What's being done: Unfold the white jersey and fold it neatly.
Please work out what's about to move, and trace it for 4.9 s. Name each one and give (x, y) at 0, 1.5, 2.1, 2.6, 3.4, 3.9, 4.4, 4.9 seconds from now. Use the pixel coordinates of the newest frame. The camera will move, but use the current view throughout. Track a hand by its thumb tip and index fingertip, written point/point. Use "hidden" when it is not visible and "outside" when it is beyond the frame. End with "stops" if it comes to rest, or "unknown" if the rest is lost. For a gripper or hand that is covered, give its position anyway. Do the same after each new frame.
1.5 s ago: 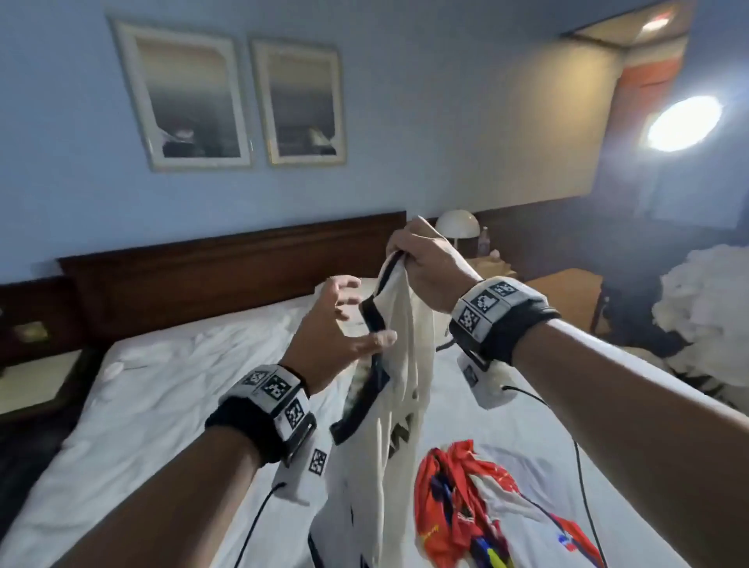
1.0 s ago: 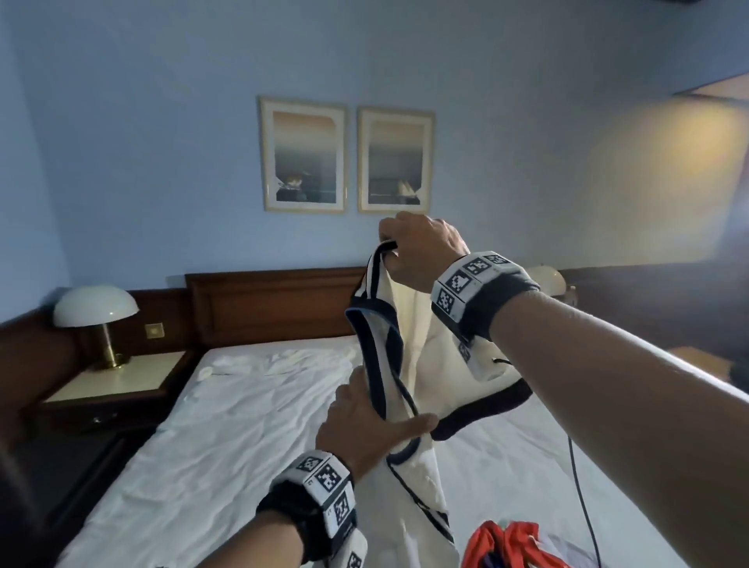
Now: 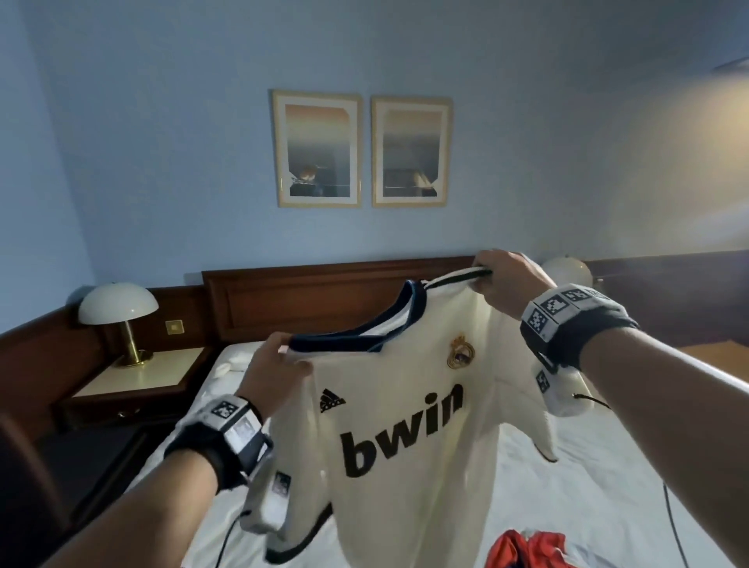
white jersey with navy trim: (407, 445) (370, 457) (343, 407) (359, 398) (346, 381) (354, 381) (398, 404) (431, 428)
left hand: (306, 366)/(304, 352) (363, 359)/(341, 369) (287, 282)/(295, 282) (335, 283)/(332, 292) (312, 212)/(344, 213) (273, 228)/(286, 242) (371, 339)/(368, 311) (393, 296)/(390, 295)
right hand: (475, 279)/(475, 279) (378, 315)/(375, 319) (409, 299)/(429, 306) (398, 322)/(409, 315) (365, 323)/(380, 329) (400, 273)/(412, 286) (361, 284)/(388, 301) (435, 349)/(431, 346)

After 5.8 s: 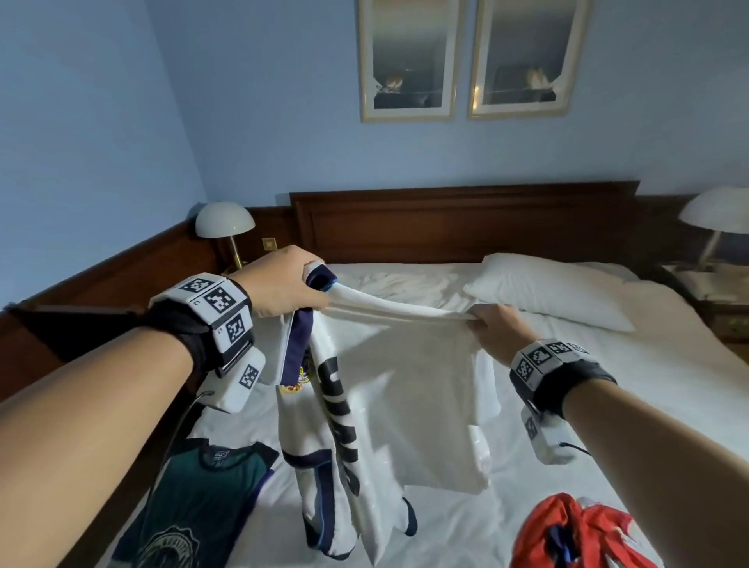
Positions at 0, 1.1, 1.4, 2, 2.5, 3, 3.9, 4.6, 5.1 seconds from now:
white jersey with navy trim: (380, 404) (329, 420) (366, 449) (395, 419) (400, 306) (391, 432) (413, 538) (393, 536) (372, 539)
left hand: (322, 303)/(319, 298) (284, 315)/(300, 321) (300, 374)/(280, 369) (314, 338)/(304, 335) (323, 236)/(331, 233) (294, 492)/(302, 480) outside outside outside
right hand: (477, 321)/(471, 329) (473, 331)/(467, 336) (493, 324)/(483, 331) (538, 347)/(532, 352) (519, 278)/(507, 277) (494, 485)/(493, 490) outside outside outside

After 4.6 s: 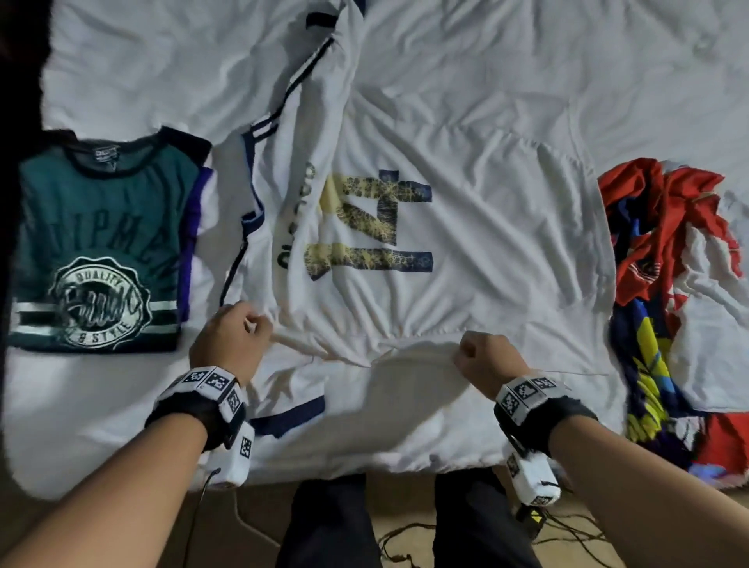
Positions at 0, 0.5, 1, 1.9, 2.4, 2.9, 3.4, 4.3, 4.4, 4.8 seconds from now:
white jersey with navy trim: (421, 234) (390, 241) (380, 250) (373, 251) (349, 282) (321, 233) (325, 242) (389, 232) (395, 231) (413, 236)
left hand: (262, 318)/(258, 327) (241, 347)/(227, 356) (240, 389)/(243, 388) (221, 402)/(200, 426) (222, 248)/(213, 260) (206, 242)/(205, 250) (201, 269)/(182, 289) (349, 333)/(324, 307) (374, 328)/(355, 297) (428, 281)/(398, 237)
right hand: (460, 358)/(467, 365) (301, 377)/(322, 387) (305, 385)/(318, 383) (311, 385)/(331, 394) (283, 186)/(279, 185) (241, 127)/(239, 129) (249, 144)/(239, 128) (522, 352)/(532, 342) (524, 336)/(533, 312) (509, 243)/(504, 211)

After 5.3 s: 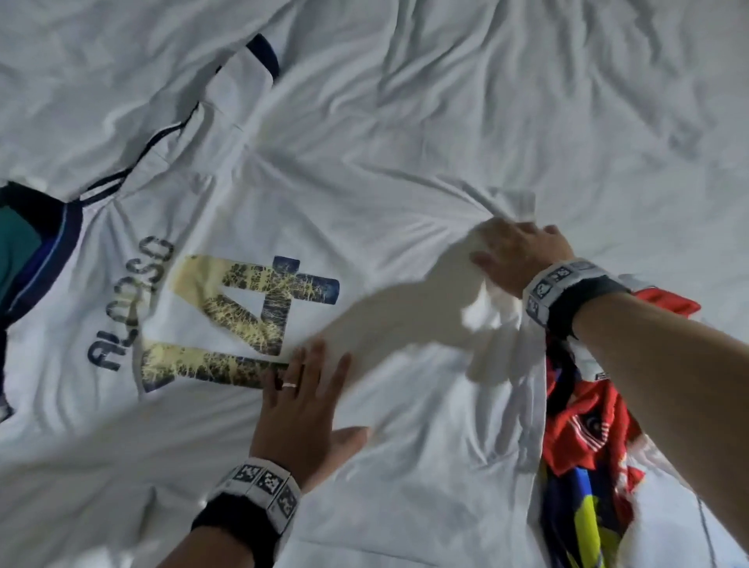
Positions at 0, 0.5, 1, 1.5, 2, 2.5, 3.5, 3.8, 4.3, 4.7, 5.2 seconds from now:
white jersey with navy trim: (304, 340) (311, 339) (304, 343) (281, 348) (267, 353) (267, 354) (303, 270) (307, 264) (331, 273) (288, 273) (264, 276)
left hand: (365, 440)/(343, 366) (394, 469)/(379, 376) (299, 426)/(273, 359) (169, 482)/(156, 408) (165, 529)/(171, 440) (116, 519)/(126, 509) (181, 248)/(183, 248) (192, 245)/(190, 244) (300, 336)/(291, 280) (197, 362)/(178, 301) (84, 264)/(69, 228)
right hand: (476, 252)/(480, 233) (470, 238)/(470, 201) (397, 425)/(397, 367) outside/(496, 531) outside outside/(460, 557) (500, 316)/(497, 314) (499, 303)/(498, 298) (446, 345)/(469, 307) (344, 372)/(357, 332) (289, 359)/(304, 312)

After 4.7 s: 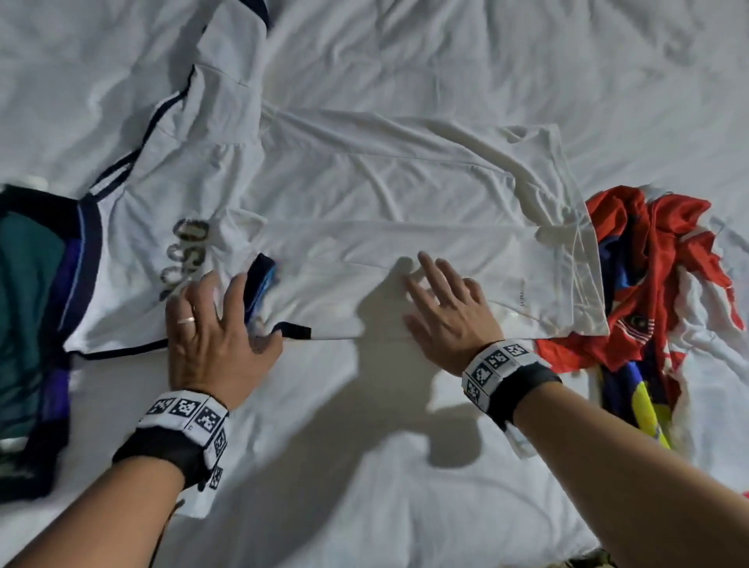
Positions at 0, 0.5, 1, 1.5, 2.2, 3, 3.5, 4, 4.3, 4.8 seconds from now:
white jersey with navy trim: (339, 234) (330, 239) (303, 228) (266, 248) (251, 250) (287, 234) (326, 235) (338, 262) (352, 358) (344, 383)
left hand: (272, 335)/(237, 280) (136, 257)/(107, 222) (132, 308)/(116, 290) (116, 321)/(115, 309) (86, 341)/(73, 343) (173, 367)/(162, 316) (174, 344)/(203, 301) (122, 387)/(186, 335) (117, 523)/(190, 459) (158, 554)/(149, 487)
right hand: (411, 319)/(411, 281) (350, 319)/(354, 272) (229, 272)/(211, 237) (190, 141)/(188, 120) (168, 138)/(145, 114) (248, 242)/(248, 211) (506, 349)/(509, 328) (561, 367)/(570, 347) (600, 468)/(594, 449) (407, 436)/(420, 432)

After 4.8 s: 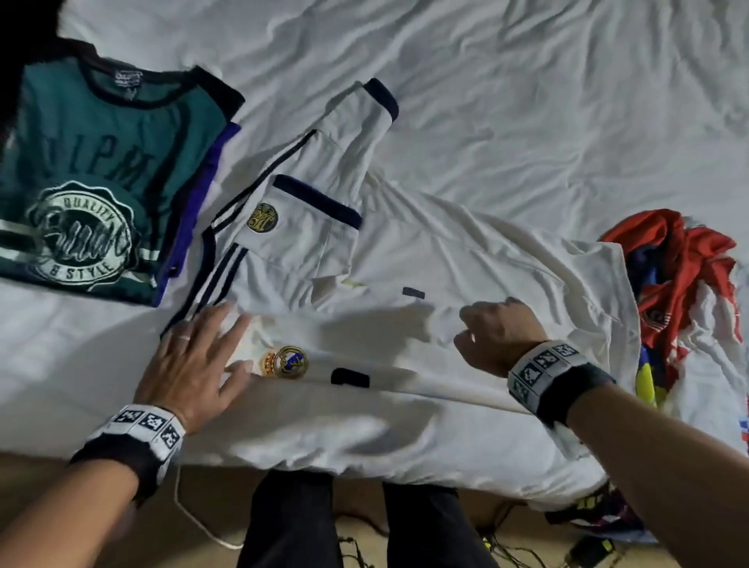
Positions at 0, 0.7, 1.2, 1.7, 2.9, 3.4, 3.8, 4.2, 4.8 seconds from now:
white jersey with navy trim: (404, 299) (355, 289) (358, 305) (398, 305) (403, 298) (414, 296) (432, 299) (432, 304) (428, 298)
left hand: (243, 368)/(241, 322) (214, 356)/(206, 315) (210, 347)/(186, 304) (176, 364)/(196, 339) (280, 373)/(281, 314) (339, 266)/(325, 260) (399, 216)/(398, 202) (392, 199)/(394, 191) (373, 185)/(379, 181)
right hand: (463, 331)/(472, 333) (290, 225)/(254, 201) (300, 242)/(299, 237) (364, 361)/(360, 361) (347, 368)/(374, 315) (500, 303)/(498, 299) (620, 258)/(603, 239) (624, 239)/(617, 239) (580, 241)/(576, 223)

